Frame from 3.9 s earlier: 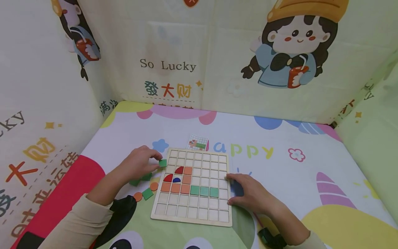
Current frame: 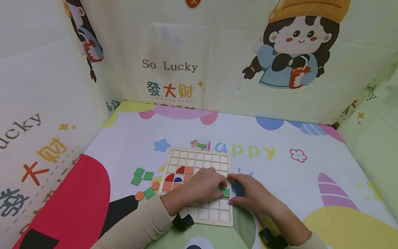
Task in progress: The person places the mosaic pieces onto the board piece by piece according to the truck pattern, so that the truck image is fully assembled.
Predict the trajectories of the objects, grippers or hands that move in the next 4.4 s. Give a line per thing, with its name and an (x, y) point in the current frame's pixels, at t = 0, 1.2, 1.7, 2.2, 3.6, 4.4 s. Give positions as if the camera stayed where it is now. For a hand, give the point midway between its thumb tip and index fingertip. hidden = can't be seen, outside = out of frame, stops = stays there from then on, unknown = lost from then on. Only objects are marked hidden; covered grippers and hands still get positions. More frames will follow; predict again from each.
left hand: (224, 195) (212, 184) (189, 174) (167, 166) (146, 178) (145, 179)

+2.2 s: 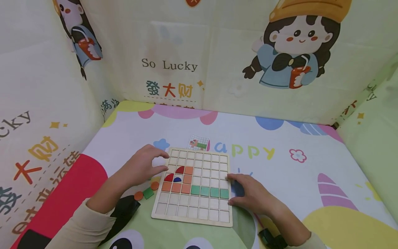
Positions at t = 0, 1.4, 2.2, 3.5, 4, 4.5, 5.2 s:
green square tile: (148, 176) (148, 176) (148, 176) (149, 174) (148, 174) (151, 170) (170, 166)
left hand: (166, 166) (145, 178) (144, 178) (145, 178) (145, 178) (149, 175) (167, 170)

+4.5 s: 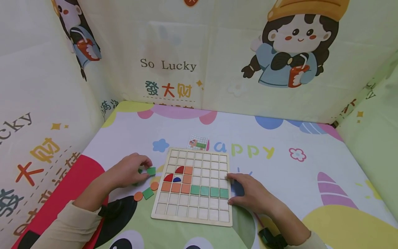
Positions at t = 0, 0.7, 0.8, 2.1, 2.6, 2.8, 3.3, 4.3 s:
green square tile: (151, 171) (169, 166) (171, 167) (205, 177) (216, 180) (217, 181) (221, 183) (224, 183)
left hand: (148, 175) (166, 170) (169, 170) (204, 177) (215, 181) (217, 181) (221, 183) (223, 183)

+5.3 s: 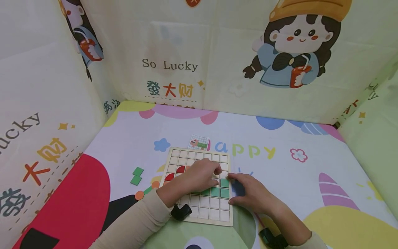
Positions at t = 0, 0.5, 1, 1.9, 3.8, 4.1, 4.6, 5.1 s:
left hand: (219, 180) (206, 176) (188, 170) (154, 163) (136, 174) (135, 174) (135, 174) (136, 172)

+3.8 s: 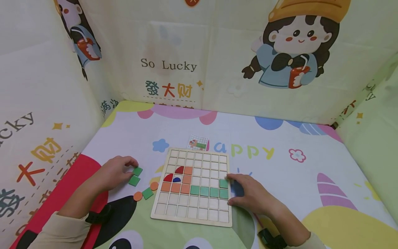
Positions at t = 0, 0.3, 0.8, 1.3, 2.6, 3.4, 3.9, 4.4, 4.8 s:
green square tile: (137, 171) (137, 170) (138, 169) (139, 166) (175, 170) (197, 175) (205, 178) (210, 180) (212, 181)
left hand: (134, 175) (133, 175) (134, 175) (135, 172) (172, 172) (195, 176) (203, 178) (208, 180) (210, 182)

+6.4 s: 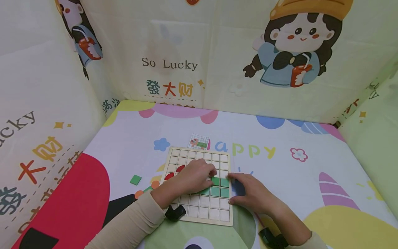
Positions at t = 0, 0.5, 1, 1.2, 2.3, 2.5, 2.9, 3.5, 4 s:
left hand: (214, 181) (215, 182) (215, 182) (215, 183) (189, 173) (183, 173) (174, 171) (163, 173) (153, 181)

